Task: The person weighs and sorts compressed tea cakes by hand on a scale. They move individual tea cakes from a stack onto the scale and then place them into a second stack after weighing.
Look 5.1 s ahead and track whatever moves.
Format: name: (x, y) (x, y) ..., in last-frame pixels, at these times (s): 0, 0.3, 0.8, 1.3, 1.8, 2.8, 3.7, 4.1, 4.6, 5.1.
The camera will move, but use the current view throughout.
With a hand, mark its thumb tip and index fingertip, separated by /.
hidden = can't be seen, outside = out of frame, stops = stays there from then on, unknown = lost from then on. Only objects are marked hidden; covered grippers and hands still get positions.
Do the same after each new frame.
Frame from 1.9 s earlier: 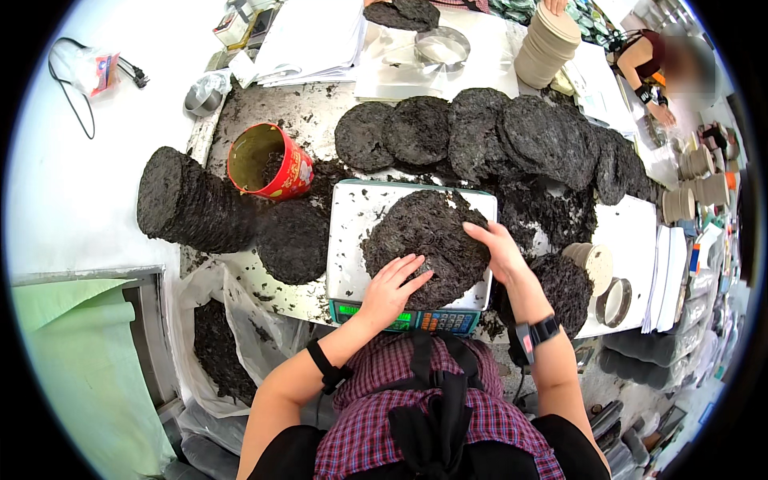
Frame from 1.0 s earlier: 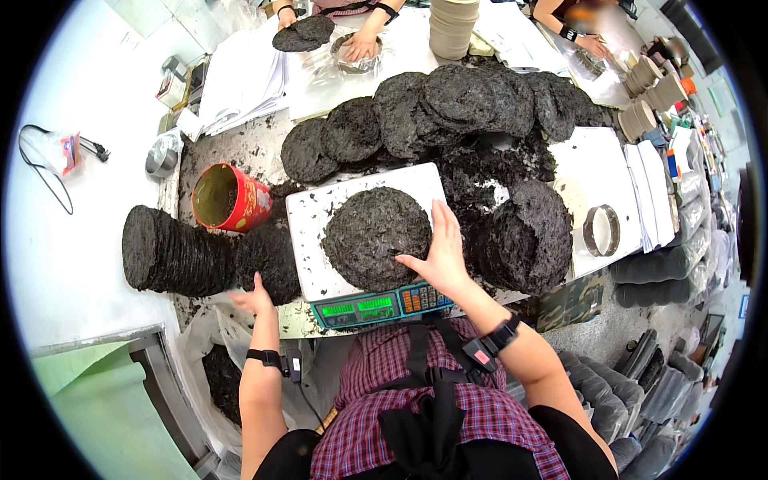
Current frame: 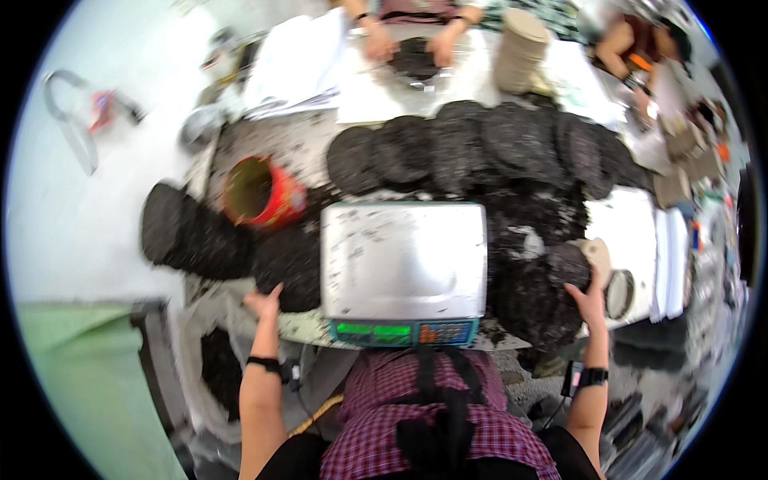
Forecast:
round dark tea cake: (289, 266) (305, 254) (412, 265) (412, 265) (435, 270) (476, 165) (447, 129) stops
round dark tea cake: hidden (277, 269) (351, 228) (276, 218) (392, 222) (417, 259) (427, 264) (565, 154) (556, 132) (556, 132)
round dark tea cake: hidden hidden (292, 268) (292, 268) (292, 268) (292, 268) (292, 268) (296, 259) (291, 264) (402, 276)
broken dark tea cake piece: (554, 288) (562, 295) (599, 268) (441, 274) (447, 248) (506, 169) (463, 263) (585, 174) (542, 231) (512, 253)
left hand: (281, 287)/(262, 285) (314, 293)/(292, 268) (330, 275)/(324, 249) (255, 266)/(265, 249) (372, 256)/(409, 251) (404, 324)/(404, 286) (296, 279)/(262, 282) (292, 282)/(260, 284) (285, 285)/(263, 280) (382, 322)/(395, 302)
right hand: (568, 287)/(591, 264) (597, 283)/(598, 272) (616, 268)/(605, 260) (479, 249)/(473, 238) (444, 256)/(447, 249) (515, 179)/(518, 173) (475, 267)/(495, 250) (592, 182)/(586, 183) (560, 234)/(550, 226) (540, 241)/(530, 231)

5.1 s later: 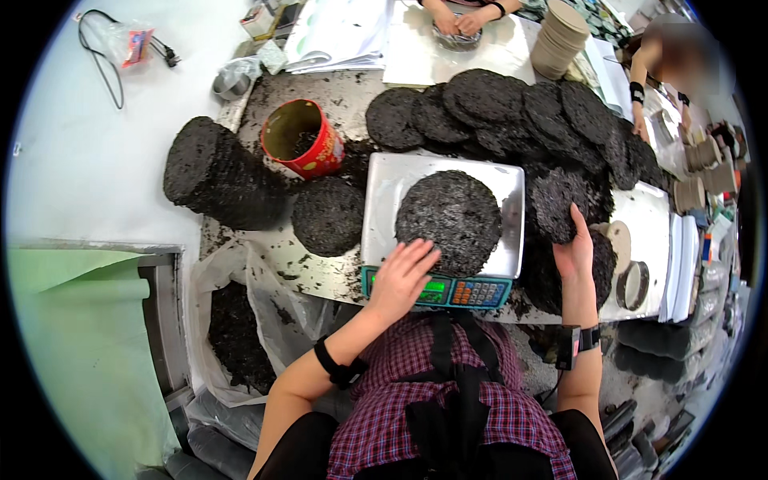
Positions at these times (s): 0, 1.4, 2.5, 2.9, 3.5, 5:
round dark tea cake: (449, 223) (412, 105) stops
round dark tea cake: (329, 216) (402, 229) (528, 103) stops
broken dark tea cake piece: (582, 266) (582, 266) (585, 264) (478, 215) (469, 209) (409, 196)
left hand: (420, 276)/(436, 252) (345, 238)/(329, 228) (378, 228)/(376, 208) (428, 214)/(426, 181) (433, 208)/(426, 177) (381, 200)/(388, 195)
right hand: (574, 207)/(564, 198) (531, 163)/(537, 152) (580, 307)/(588, 294) (505, 209)/(502, 207) (492, 207)/(488, 201) (547, 138)/(552, 149)

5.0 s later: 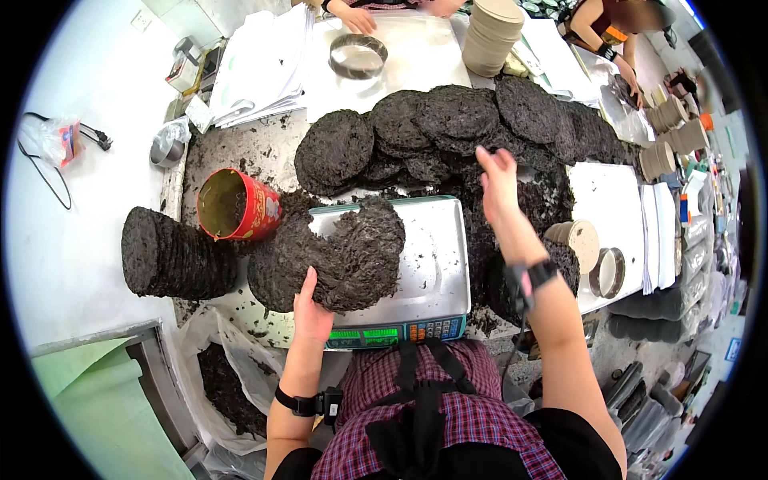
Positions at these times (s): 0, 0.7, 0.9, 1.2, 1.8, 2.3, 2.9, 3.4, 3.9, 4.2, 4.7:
round dark tea cake: (271, 278) (289, 271) (284, 274) (330, 280) (406, 265) (382, 168) (299, 225) hidden hidden hidden hidden
round dark tea cake: hidden hidden hidden (264, 272) (279, 272) (370, 279) (353, 309) (353, 309) (392, 280) (580, 158) (606, 133)
broken dark tea cake piece: (338, 258) (437, 283) (434, 273) (453, 240) (432, 255) (407, 161) (330, 237) (331, 300) (329, 271) (355, 262) (441, 300)
left hand: (312, 269)/(322, 257) (285, 284)/(259, 294) (261, 290)/(249, 297) (275, 300)/(267, 293) (266, 297)/(268, 298) (386, 331)/(375, 302) (314, 310)/(302, 281) (331, 317)/(336, 297) (341, 295)/(340, 282) (369, 287)/(373, 274) (418, 324)/(412, 309)
right hand: (480, 156)/(490, 161) (485, 279)/(491, 264) (481, 267)/(484, 252) (502, 243)/(496, 231) (469, 253)/(483, 238) (449, 158)/(446, 147) (369, 207)/(360, 201) (378, 313)/(370, 306) (430, 293)/(450, 270) (590, 197)/(597, 188) (468, 290)/(461, 266)

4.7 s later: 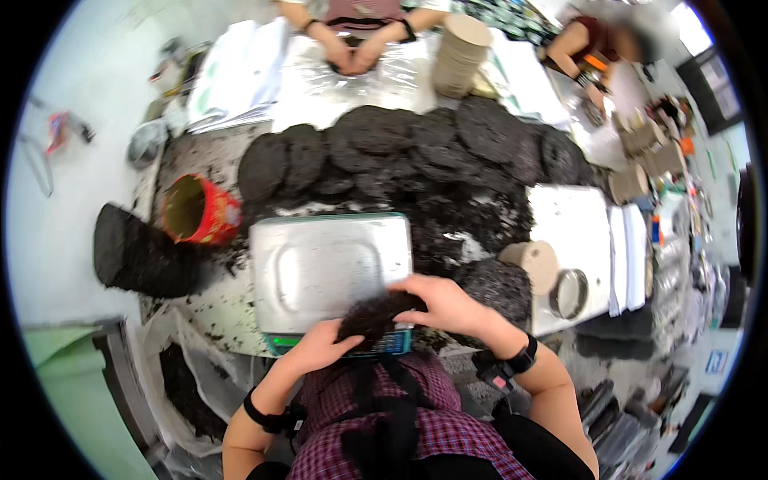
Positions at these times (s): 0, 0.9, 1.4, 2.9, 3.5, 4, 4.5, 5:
tall stack of dark tea cakes: (144, 254) (147, 250) (215, 283) (197, 285) stops
round dark tea cake: hidden hidden hidden (365, 297) (365, 297) (358, 281) (395, 290) (327, 147)
broken dark tea cake piece: (378, 314) (114, 224) (199, 265) (426, 235) (376, 296) (391, 278) (431, 310) (376, 207)
left hand: (360, 337)/(357, 322) (132, 271)/(140, 263) (187, 309)/(196, 297) (259, 302)/(224, 259) (201, 290)/(185, 268) (371, 311)/(378, 284) (391, 344)/(395, 311) (212, 311)/(191, 294)
right hand: (409, 307)/(404, 283) (128, 226)/(137, 213) (218, 268)/(225, 257) (469, 268)/(462, 251) (406, 291)/(402, 285) (390, 275)/(395, 266) (442, 279)/(436, 273) (396, 183)/(394, 179)

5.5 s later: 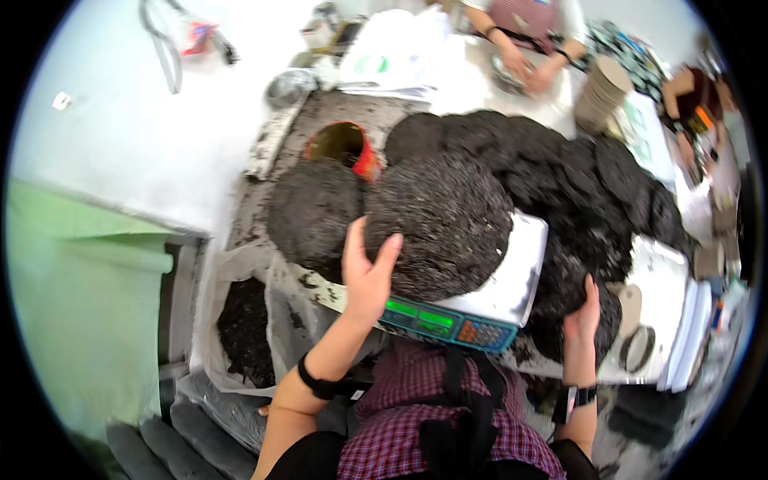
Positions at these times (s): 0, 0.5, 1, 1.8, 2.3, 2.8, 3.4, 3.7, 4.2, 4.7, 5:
round dark tea cake: (438, 226) (481, 278) (518, 286) (566, 154) (566, 154) (566, 154) (566, 154) (566, 154) (566, 154) hidden hidden
round dark tea cake: (314, 214) (315, 208) (302, 203) (473, 264) (473, 264) (473, 264) (473, 264) (473, 264) (598, 246) (596, 176) (596, 176)
broken dark tea cake piece: (559, 282) (569, 296) (541, 289) hidden hidden hidden hidden hidden hidden hidden hidden
broken dark tea cake piece: (590, 324) (590, 324) (590, 324) (584, 326) (586, 324) (583, 278) (452, 260) (587, 270) (601, 270) (614, 239) (617, 259)
left hand: (387, 235)/(364, 208) (290, 219)/(271, 215) (265, 220)/(248, 211) (422, 280)/(402, 242) (414, 276)/(410, 244) (444, 265)/(445, 236) (462, 294)/(474, 281) (464, 290)/(477, 277) (427, 273)/(421, 256) (337, 254)/(328, 233) (317, 232)/(308, 219)
right hand: (590, 279)/(583, 269) (595, 299)/(587, 289) (557, 293)/(560, 286) (600, 339)/(622, 337) (562, 360)/(582, 345) (608, 299)/(606, 292) (485, 286)/(482, 274) (594, 270)/(590, 269) (620, 274)/(611, 265) (629, 243)/(622, 234) (633, 276)/(625, 268)

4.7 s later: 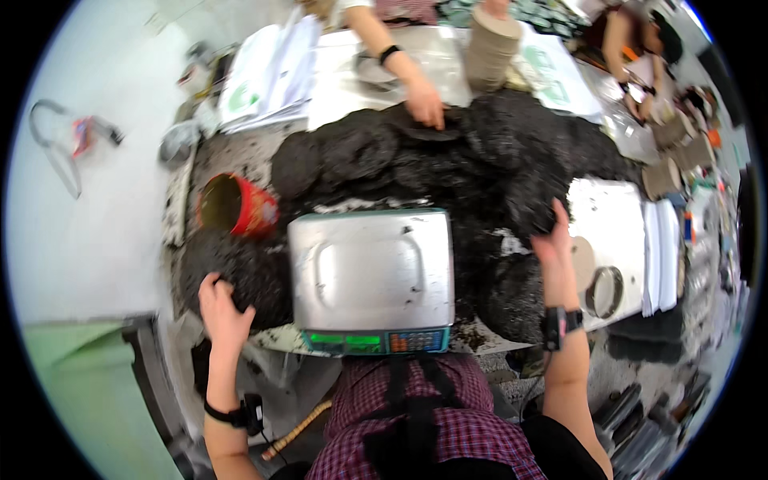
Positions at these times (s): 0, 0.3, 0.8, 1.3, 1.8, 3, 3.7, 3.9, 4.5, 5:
round dark tea cake: (222, 274) (222, 274) (230, 271) (368, 254) (388, 275) (386, 275) (474, 264) (579, 174) hidden hidden
round dark tea cake: hidden hidden hidden (222, 280) (222, 280) (222, 280) (222, 280) (222, 280) (203, 269) (372, 289)
broken dark tea cake piece: (536, 200) (546, 218) (514, 234) (481, 225) (565, 244) (407, 256) (497, 277) (595, 205) (557, 231) (504, 250)
left hand: (245, 309)/(228, 293) (215, 299)/(206, 288) (200, 287)/(179, 287) (341, 286)/(331, 264) (347, 305)/(319, 282) (403, 312)/(418, 290) (395, 318)/(400, 315) (285, 301)/(270, 288) (208, 297)/(198, 284) (304, 316)/(259, 286)
right hand: (556, 200)/(545, 192) (570, 232)/(559, 226) (534, 252)/(520, 243) (484, 270)/(493, 251) (561, 302)/(571, 281) (414, 267)/(412, 258) (525, 264)/(518, 257) (609, 207)/(598, 195) (569, 225)/(561, 222) (517, 255)/(515, 246)

